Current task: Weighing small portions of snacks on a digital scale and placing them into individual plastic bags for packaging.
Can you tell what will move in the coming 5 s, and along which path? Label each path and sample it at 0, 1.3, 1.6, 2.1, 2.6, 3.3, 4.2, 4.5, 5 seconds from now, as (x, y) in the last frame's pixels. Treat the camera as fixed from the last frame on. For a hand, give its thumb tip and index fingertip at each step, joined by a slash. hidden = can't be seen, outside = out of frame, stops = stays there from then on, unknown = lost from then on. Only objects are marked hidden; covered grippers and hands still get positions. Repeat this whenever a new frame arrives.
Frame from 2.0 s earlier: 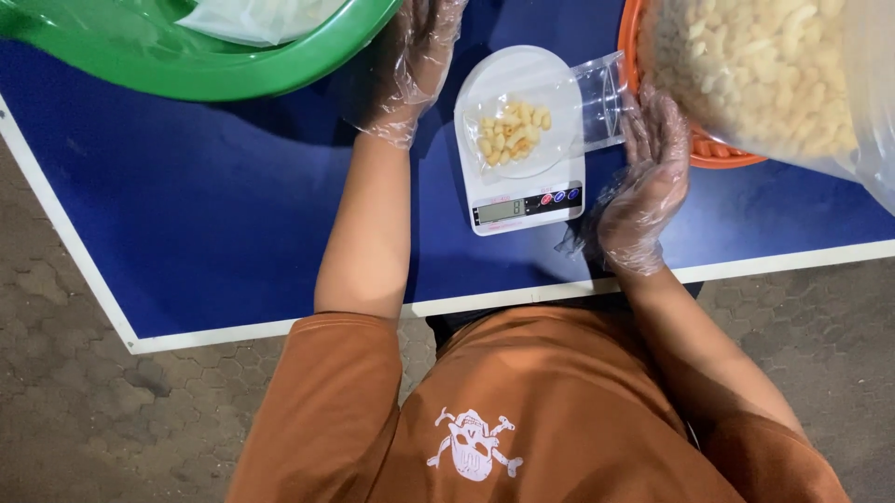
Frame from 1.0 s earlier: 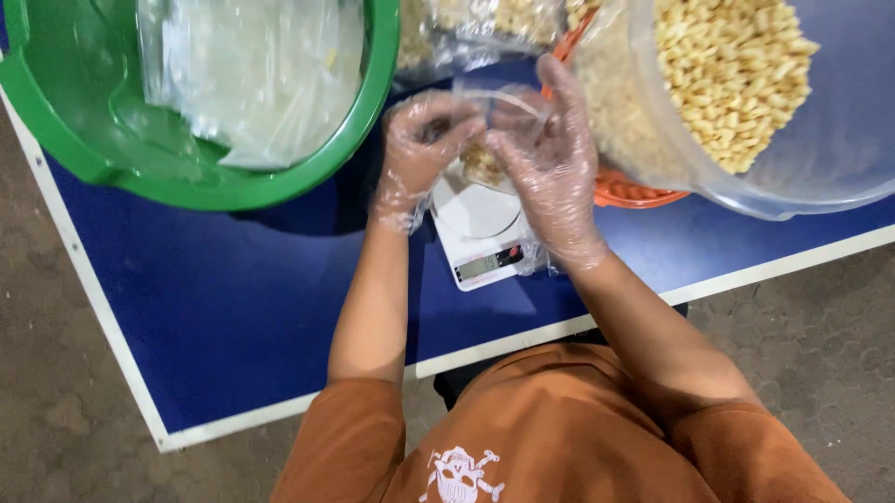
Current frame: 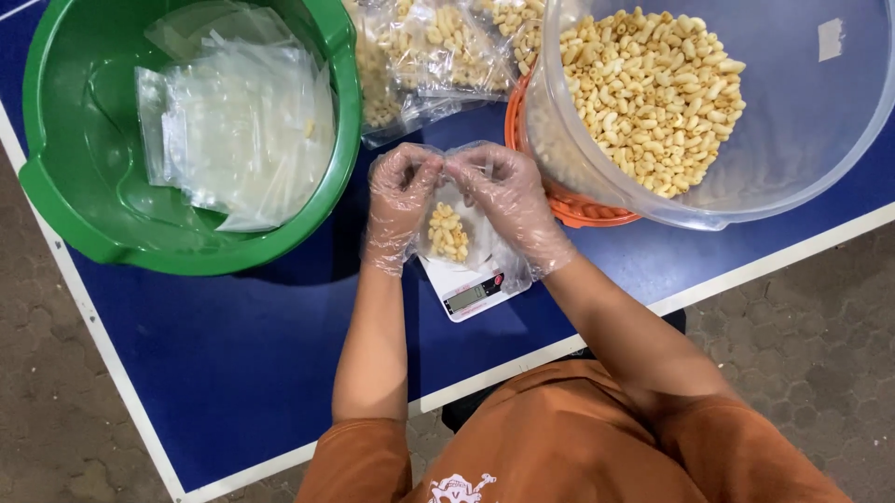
small clear bag of puffed snacks: (449, 219) hidden (465, 137) (465, 137) (465, 137) (465, 137) (465, 137) (465, 137) (451, 137)
clear plastic zip bag: hidden hidden hidden (237, 123) (229, 60) (423, 208) (425, 263) (427, 271) (400, 241)
left hand: (441, 156)/(442, 166) (384, 158)/(376, 133) (366, 148)/(356, 122) (387, 159)/(375, 136) (392, 147)/(400, 131) (349, 175)/(435, 162) (486, 278)/(480, 239) (490, 296)/(487, 259) (372, 189)/(421, 154)
right hand: (441, 160)/(447, 158) (268, 89)/(234, 31) (306, 159)/(300, 147) (250, 129)/(254, 132) (282, 50)/(284, 66) (416, 162)/(406, 159) (457, 254)/(465, 258) (459, 268)/(449, 271) (438, 178)/(438, 116)

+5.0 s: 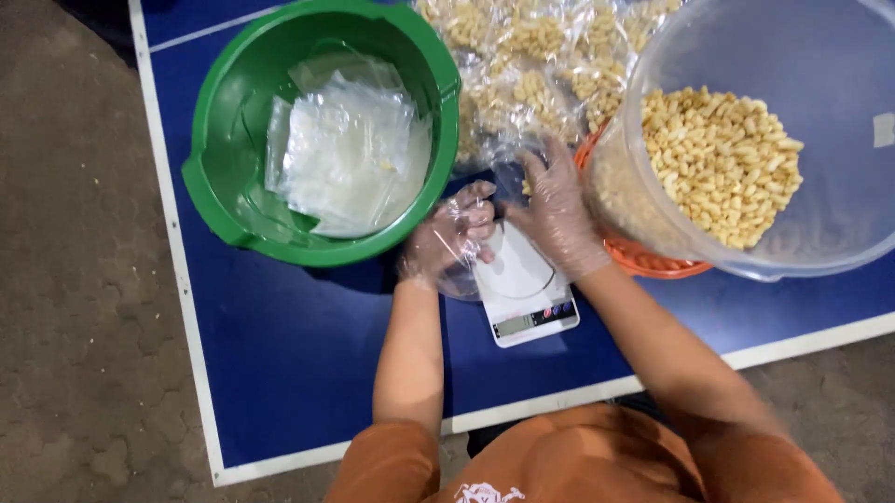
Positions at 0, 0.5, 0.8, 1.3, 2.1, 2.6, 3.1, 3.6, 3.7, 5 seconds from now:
small clear bag of puffed snacks: (523, 173) (509, 160) (539, 27) hidden hidden hidden hidden hidden hidden hidden
clear plastic zip bag: (463, 258) (464, 243) (470, 239) (456, 244) (457, 230) (499, 193) (514, 198) (510, 248) (505, 268) (457, 249)
left hand: (448, 209)/(493, 185) (449, 203)/(495, 193) (446, 207)/(472, 196) (447, 196)/(475, 211) (472, 198)/(499, 199) (528, 195)/(516, 161) (540, 225)/(530, 161) (555, 254)/(547, 185) (559, 278)/(552, 203) (474, 235)/(457, 225)
right hand: (506, 208)/(517, 154) (503, 166)/(508, 136) (522, 62)/(559, 33) (679, 132)/(709, 172) (705, 130)/(717, 126) (714, 75)/(710, 84) (502, 197)/(513, 170) (510, 204)/(480, 189) (514, 262)/(494, 246) (709, 204)/(658, 179)

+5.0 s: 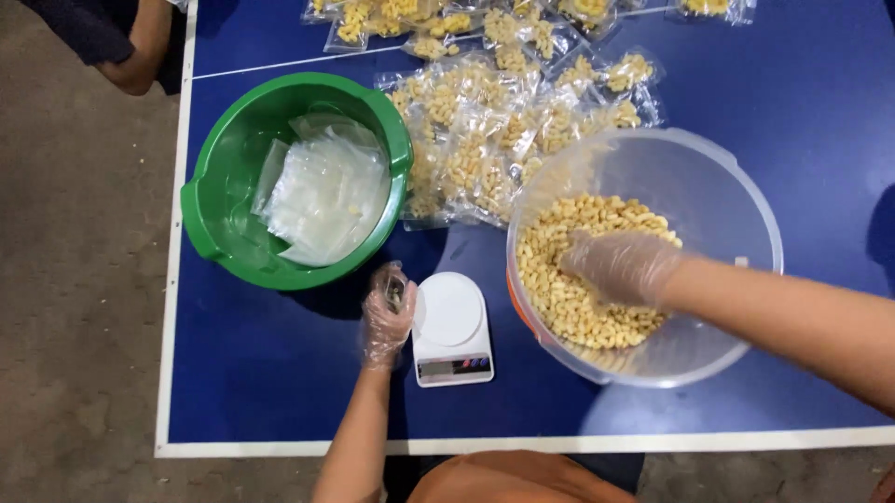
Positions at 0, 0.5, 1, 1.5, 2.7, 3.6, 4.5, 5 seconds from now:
clear plastic zip bag: (396, 292) (422, 278) (414, 284) (418, 294) (410, 305) (427, 295) (420, 302) (426, 296)
left hand: (413, 282)/(400, 271) (437, 269)/(434, 257) (427, 279)/(424, 263) (437, 293)/(424, 274) (427, 295)/(416, 283) (441, 297)/(434, 272) stops
right hand: (600, 298)/(566, 268) (588, 261)/(595, 277) (616, 267)/(608, 248) (433, 316)/(426, 303) (397, 293)/(383, 267) (580, 307)/(581, 275) (572, 295)/(568, 268) (429, 294)/(430, 283)

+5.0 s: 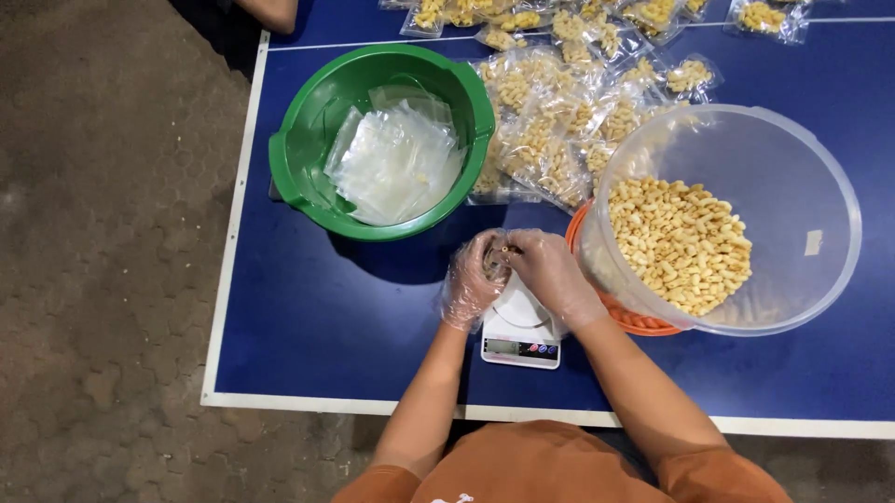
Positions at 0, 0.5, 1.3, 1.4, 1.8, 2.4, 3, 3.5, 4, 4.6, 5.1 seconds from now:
right hand: (500, 256)/(503, 245) (508, 270)/(509, 265) (669, 306)/(639, 293) (667, 305)/(646, 322) (660, 263)/(651, 263) (700, 220)/(688, 200) (577, 282)/(565, 258) (495, 258)/(489, 254) (485, 247)/(481, 237) (671, 289)/(660, 272) (685, 308)/(687, 320)

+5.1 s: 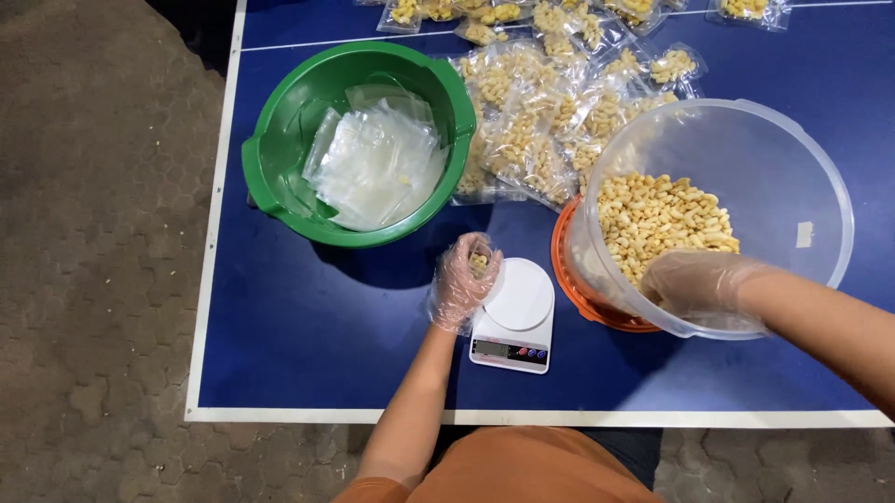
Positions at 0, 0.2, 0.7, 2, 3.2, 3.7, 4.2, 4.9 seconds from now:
right hand: (671, 303)/(674, 316) (677, 279)/(676, 298) (683, 253)/(654, 236) (478, 262)/(469, 252) (671, 283)/(639, 254) (672, 289)/(670, 306) (743, 310)/(683, 263) (501, 298)/(494, 298)

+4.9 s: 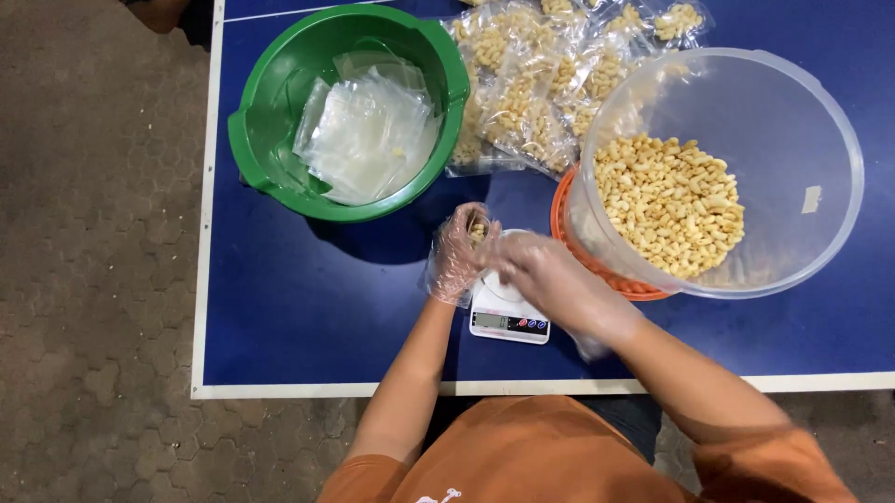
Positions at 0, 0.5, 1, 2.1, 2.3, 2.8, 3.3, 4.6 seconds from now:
right hand: (500, 268)/(493, 269) (485, 238)/(478, 230) (480, 234)/(476, 224) (660, 251)/(634, 228) (654, 220)/(665, 231) (675, 190)/(659, 155) (482, 225)/(474, 220) (488, 227)/(472, 220)

